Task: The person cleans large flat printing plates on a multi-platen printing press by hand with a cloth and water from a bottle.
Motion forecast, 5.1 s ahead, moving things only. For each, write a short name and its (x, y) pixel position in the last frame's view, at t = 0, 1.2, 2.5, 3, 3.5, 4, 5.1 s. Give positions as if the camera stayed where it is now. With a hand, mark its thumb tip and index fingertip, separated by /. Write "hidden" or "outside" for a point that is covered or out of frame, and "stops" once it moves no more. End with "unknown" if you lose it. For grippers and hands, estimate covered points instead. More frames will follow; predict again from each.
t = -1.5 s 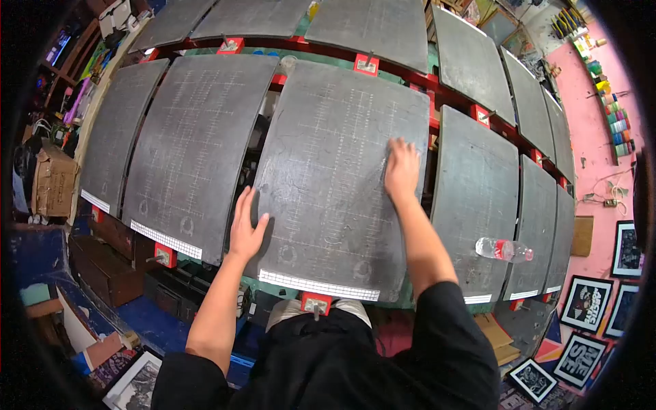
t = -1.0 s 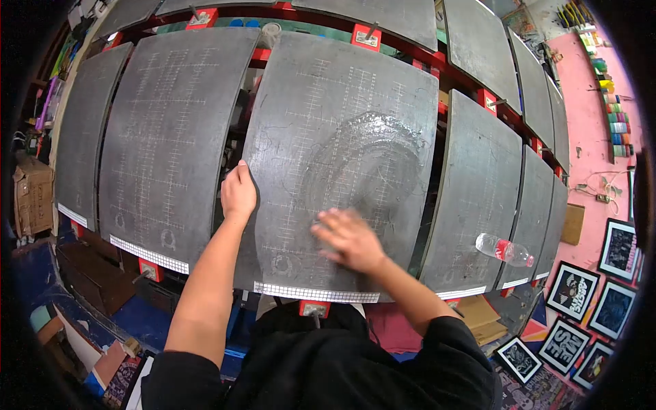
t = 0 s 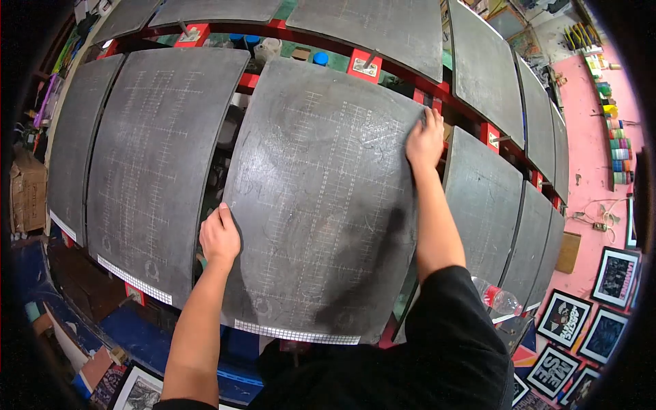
small gray cloth: hidden hidden hidden hidden hidden (371, 208) (383, 298)
left hand: (223, 202)/(224, 210) (209, 212)/(216, 200) (222, 378)/(223, 377) (202, 319)/(213, 314) (202, 287)/(212, 286) (202, 292)/(209, 288) (197, 292)/(205, 285)
right hand: (415, 122)/(420, 105) (292, 208)/(272, 192) (310, 311)/(293, 298) (251, 317)/(234, 306) (335, 326)/(335, 310) (367, 209)/(379, 188) (385, 289)/(382, 271)

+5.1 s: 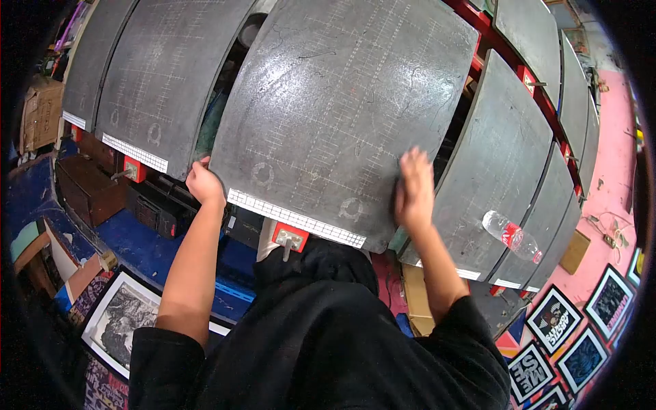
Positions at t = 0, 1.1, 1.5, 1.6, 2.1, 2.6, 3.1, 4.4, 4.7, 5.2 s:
small gray cloth: (401, 189) hidden hidden hidden hidden hidden (373, 181) (474, 84) (455, 61) (401, 157)
left hand: (196, 162)/(208, 158) (190, 171)/(206, 154) (191, 170)/(208, 154) (191, 170)/(208, 155) (192, 168)/(209, 158) (193, 165)/(209, 158) (199, 164)/(209, 162) (467, 84)/(468, 73) (458, 68)/(459, 59) (401, 149)/(409, 145)
right hand: (405, 180)/(404, 153) (255, 201)/(230, 183) (255, 193)/(226, 174) (235, 164)/(209, 150) (320, 97)/(310, 78) (441, 47)/(449, 31) (362, 196)/(375, 167) (447, 259)/(430, 255) stops

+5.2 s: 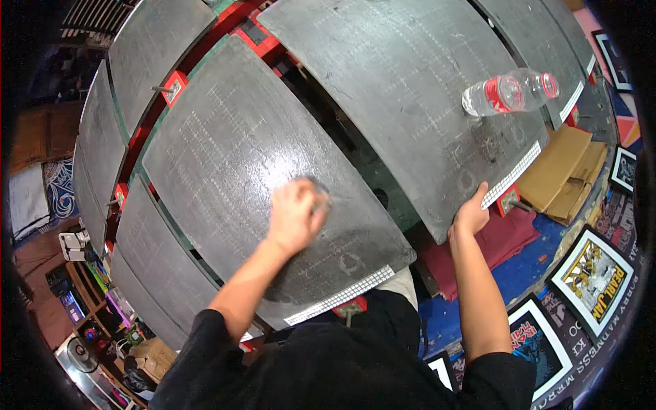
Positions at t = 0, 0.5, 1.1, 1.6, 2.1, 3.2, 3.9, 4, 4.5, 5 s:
small gray cloth: (321, 200) (373, 230) (358, 209) (370, 232) (303, 251) hidden (368, 290) (374, 285) (399, 208) (303, 141)
left hand: (315, 194)/(313, 185) (366, 224)/(361, 215) (358, 206)/(351, 199) (368, 227)/(365, 218) (302, 246)/(297, 244) (382, 268)/(385, 263) (370, 286)/(368, 284) (374, 284)/(373, 282) (388, 215)/(385, 206) (303, 152)/(291, 144)

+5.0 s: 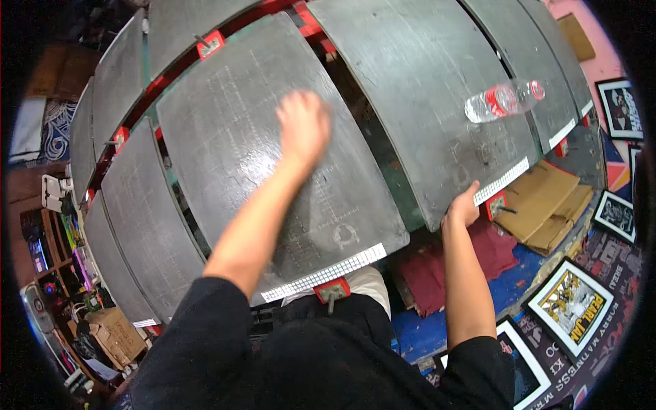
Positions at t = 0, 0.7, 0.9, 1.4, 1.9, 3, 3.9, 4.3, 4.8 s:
small gray cloth: (327, 109) (332, 64) (373, 148) (402, 209) (406, 227) (326, 171) (255, 267) (254, 284) (306, 273)
left hand: (325, 118)/(315, 109) (328, 76)/(322, 69) (364, 149)/(361, 134) (393, 204)/(396, 197) (395, 220)/(395, 213) (323, 190)/(314, 184) (258, 271)/(252, 267) (264, 287)/(260, 282) (303, 286)/(299, 281)

